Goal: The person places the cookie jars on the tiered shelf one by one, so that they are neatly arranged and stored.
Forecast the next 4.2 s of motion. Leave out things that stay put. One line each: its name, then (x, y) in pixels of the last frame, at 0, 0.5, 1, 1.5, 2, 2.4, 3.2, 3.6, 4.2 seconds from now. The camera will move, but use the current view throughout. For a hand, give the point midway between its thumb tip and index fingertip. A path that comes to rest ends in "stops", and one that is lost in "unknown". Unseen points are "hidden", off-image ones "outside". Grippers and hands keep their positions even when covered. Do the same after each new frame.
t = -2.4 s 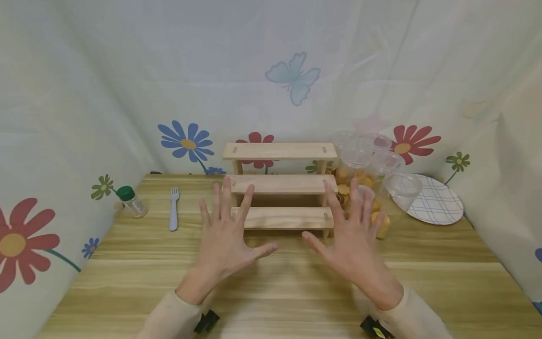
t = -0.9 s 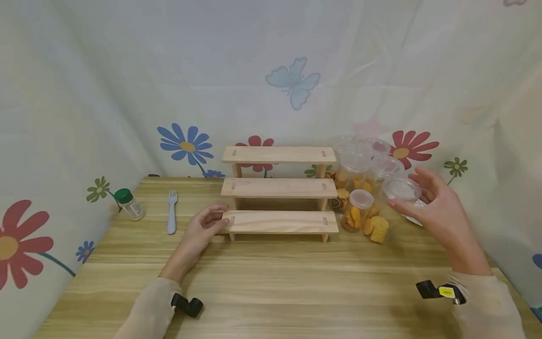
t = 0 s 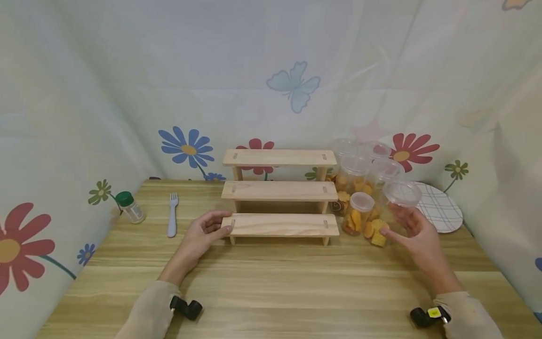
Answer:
tall clear jar with square crackers: (389, 214) (390, 214) (390, 214) (408, 196) (399, 172) (366, 154) (284, 123) (255, 120) (238, 124)
right hand: (378, 216) (377, 217) (378, 216) (395, 203) (388, 181) (355, 162) (277, 130) (251, 127) (235, 129)

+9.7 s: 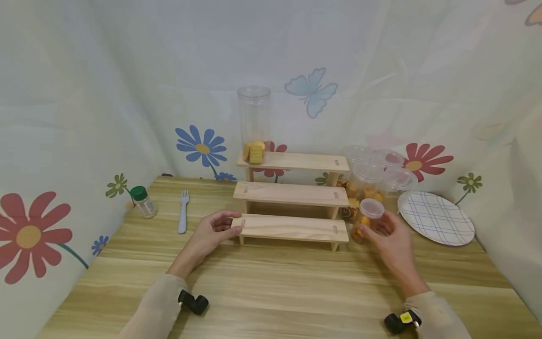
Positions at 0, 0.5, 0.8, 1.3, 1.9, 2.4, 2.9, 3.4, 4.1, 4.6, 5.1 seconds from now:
small clear jar with orange cookies: (365, 219) (371, 208) (367, 192) (342, 164) (310, 141) (297, 143) stops
right hand: (359, 216) (363, 204) (358, 188) (332, 158) (300, 138) (291, 138) (287, 140) (299, 136) (358, 148) (395, 162) (400, 177)

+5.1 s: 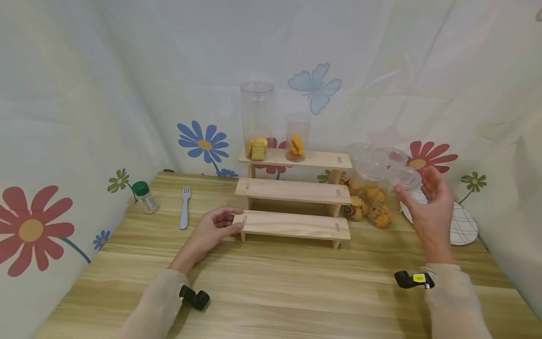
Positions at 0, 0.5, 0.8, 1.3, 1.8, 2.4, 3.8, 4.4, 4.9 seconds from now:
tall clear jar with chocolate chip cookies: (392, 197) (392, 197) (393, 196) (392, 197) (392, 197) (392, 196) (405, 164) (361, 128) (342, 129)
right hand: (404, 175) (392, 184) (387, 188) (383, 193) (380, 195) (378, 198) (389, 162) (347, 129) (332, 129)

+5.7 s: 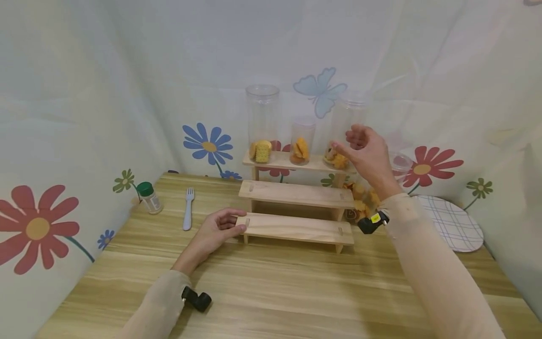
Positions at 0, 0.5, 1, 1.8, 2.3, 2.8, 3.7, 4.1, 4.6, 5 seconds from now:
tall clear jar with heart cookie: (365, 198) (365, 198) (365, 198) (365, 198) (365, 198) (365, 198) (365, 194) (366, 194) (375, 190) (387, 179)
right hand: (335, 135) (342, 134) (365, 142) (383, 172) (375, 182) (369, 189) (358, 196) (358, 196) (367, 190) (375, 180)

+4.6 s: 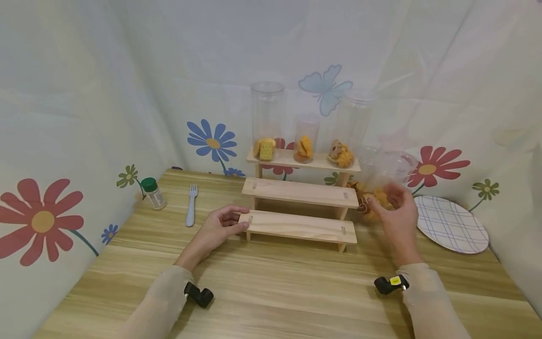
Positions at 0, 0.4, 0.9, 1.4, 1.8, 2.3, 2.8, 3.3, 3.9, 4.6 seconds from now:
tall clear jar with heart cookie: (380, 189) (393, 178) (384, 164) (337, 154) (295, 157) (265, 160) (261, 163) stops
right hand: (371, 190) (380, 180) (375, 164) (327, 155) (289, 158) (261, 162) (256, 164) (255, 165) (257, 172) (257, 175)

